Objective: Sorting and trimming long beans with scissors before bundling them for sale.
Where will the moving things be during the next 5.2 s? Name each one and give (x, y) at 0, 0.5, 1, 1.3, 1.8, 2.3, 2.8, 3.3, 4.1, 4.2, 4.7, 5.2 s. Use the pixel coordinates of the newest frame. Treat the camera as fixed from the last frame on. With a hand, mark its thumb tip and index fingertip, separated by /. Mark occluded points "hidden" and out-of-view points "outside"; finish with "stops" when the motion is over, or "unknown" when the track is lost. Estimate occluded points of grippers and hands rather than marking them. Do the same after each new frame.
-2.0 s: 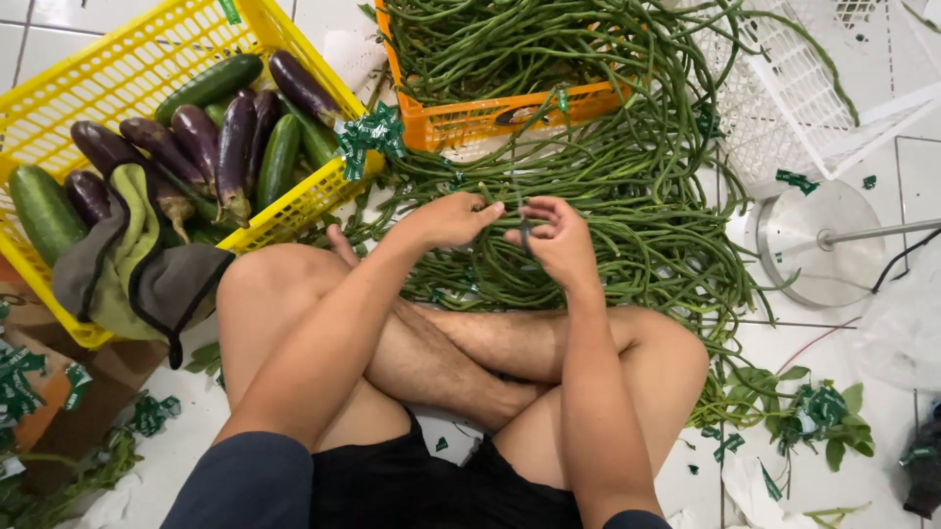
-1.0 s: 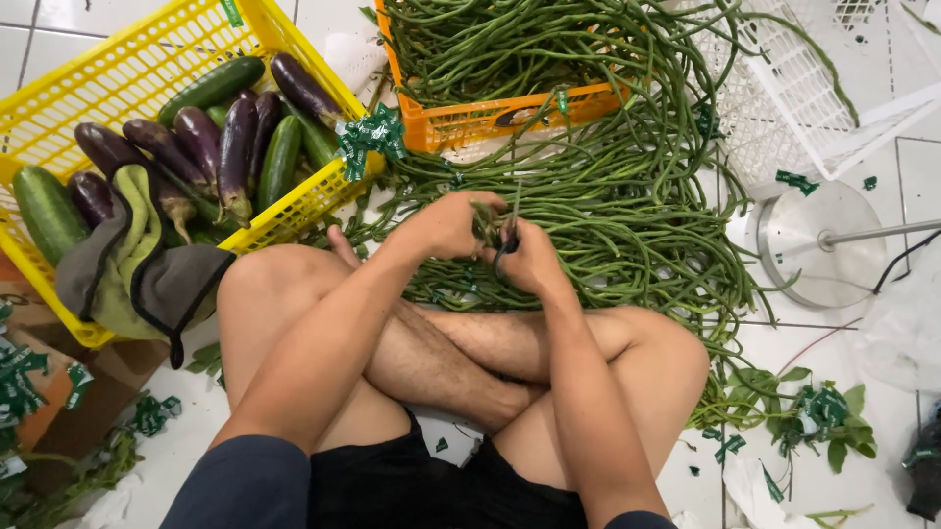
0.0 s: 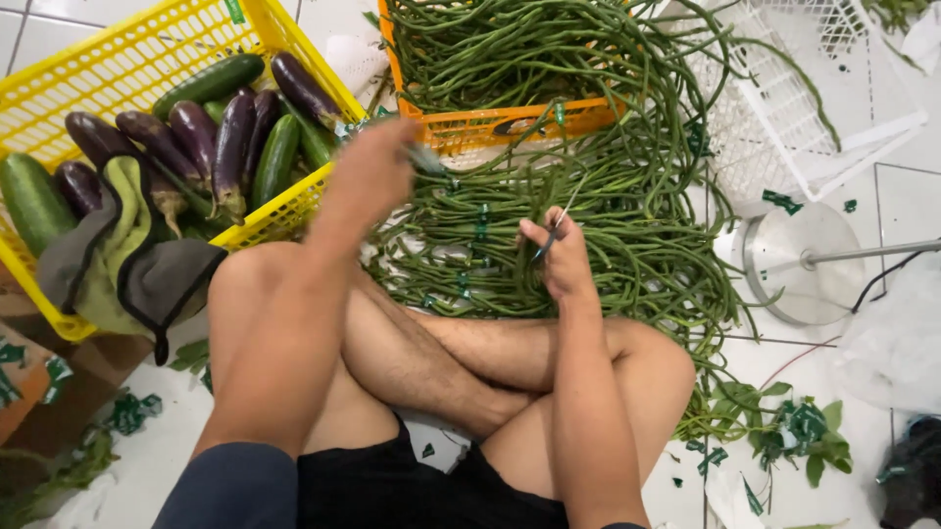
scissors with blue and black handles: (556, 228) (556, 225) (558, 224) (565, 222) (546, 226) (538, 237) (545, 237) (555, 225) (532, 240) (542, 252) (671, 246) (596, 241)
bunch of long beans: (535, 223) (535, 219) (536, 220) (541, 214) (525, 206) (511, 192) (504, 199) (483, 198) (421, 210) (424, 212) (503, 255) (524, 239)
piece of green tape: (423, 157) (365, 101) hidden hidden hidden hidden hidden hidden hidden hidden hidden hidden
left hand: (397, 163)/(420, 136) (340, 103)/(358, 76) (366, 138)/(380, 111) (425, 152)/(423, 126) (529, 232)/(531, 223) (514, 205)/(523, 196) (474, 147)/(483, 148) (423, 122)/(444, 117) (197, 62)/(242, 119) (195, 58)/(235, 118) (464, 174)/(427, 213) (543, 263)/(515, 271)
right hand: (518, 225)/(543, 226) (528, 227)/(548, 228) (523, 228)/(546, 229) (519, 221)/(546, 224) (512, 231)/(530, 232) (508, 223)/(520, 222) (506, 239)/(530, 215) (521, 236)/(532, 237) (503, 274)/(519, 269) (518, 281)/(526, 270) (664, 249)/(657, 221) (582, 260)/(570, 247)

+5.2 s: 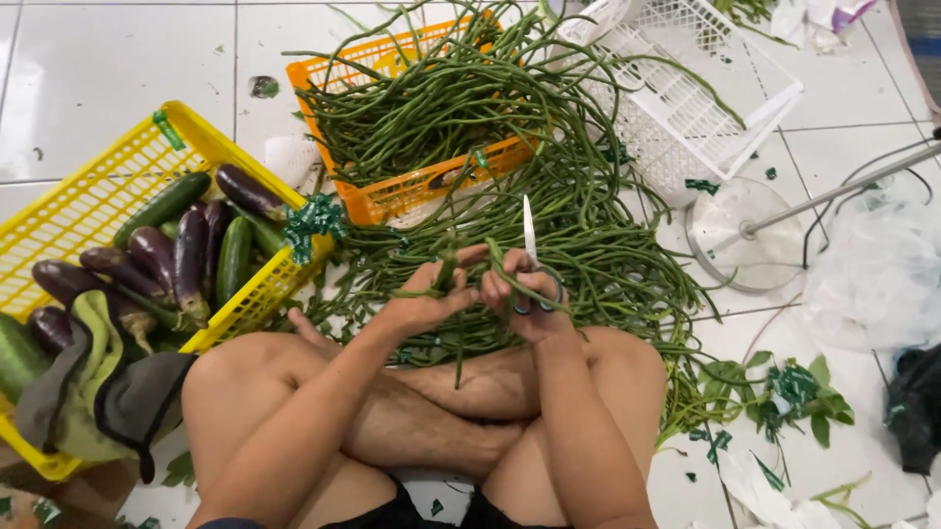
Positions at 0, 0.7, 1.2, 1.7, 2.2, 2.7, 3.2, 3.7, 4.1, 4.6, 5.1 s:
scissors with blue and black handles: (531, 257) (556, 260) (565, 253) (569, 249) (535, 263) (521, 262) (503, 259) (517, 284) (530, 302) stops
bunch of long beans: (463, 270) (405, 210) (492, 5) hidden hidden hidden hidden hidden hidden hidden hidden
bunch of long beans tied with green tape: hidden hidden hidden hidden (471, 256) (471, 256) (471, 256) (475, 253) (473, 270) (474, 277) (485, 285)
left hand: (482, 288)/(459, 300) (441, 240)/(407, 259) outside (378, 56)/(378, 94) (462, 303)/(436, 303) (423, 282)/(407, 276) (440, 287)/(433, 273) (446, 251)/(444, 250) (435, 250)/(425, 275) (441, 256)/(423, 278) (451, 263)/(449, 279)
right hand: (523, 277)/(509, 268) (550, 235)/(539, 236) (569, 223)/(550, 230) (570, 212)/(547, 226) (502, 273)/(525, 255) (484, 279)/(514, 257) (483, 276)/(508, 251) (511, 298)/(515, 272) (528, 324)/(522, 294) (535, 331)/(525, 301) (533, 332)/(521, 302)

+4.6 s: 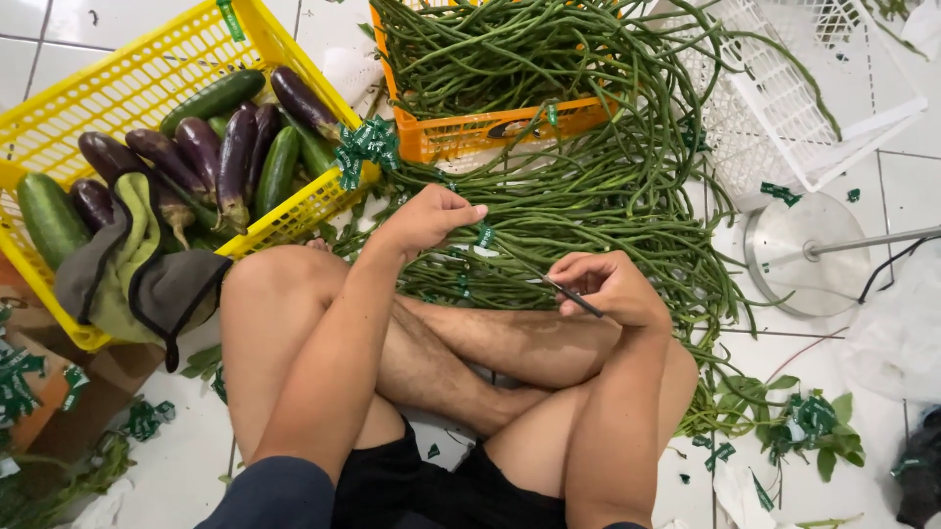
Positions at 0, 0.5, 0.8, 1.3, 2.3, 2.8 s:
scissors with blue and black handles: (562, 289) (558, 288) (555, 286) (543, 288) (561, 282) (527, 287)
left hand: (481, 215)/(458, 234) (489, 224)/(483, 241) (489, 215)/(485, 234) (489, 231)/(478, 245) (488, 250)/(483, 223) (485, 257)/(477, 226)
right hand: (560, 314)/(557, 282) (559, 315)/(553, 281) (555, 310)/(551, 279) (547, 319)/(545, 287) (564, 298)/(561, 264) (501, 285)/(517, 258)

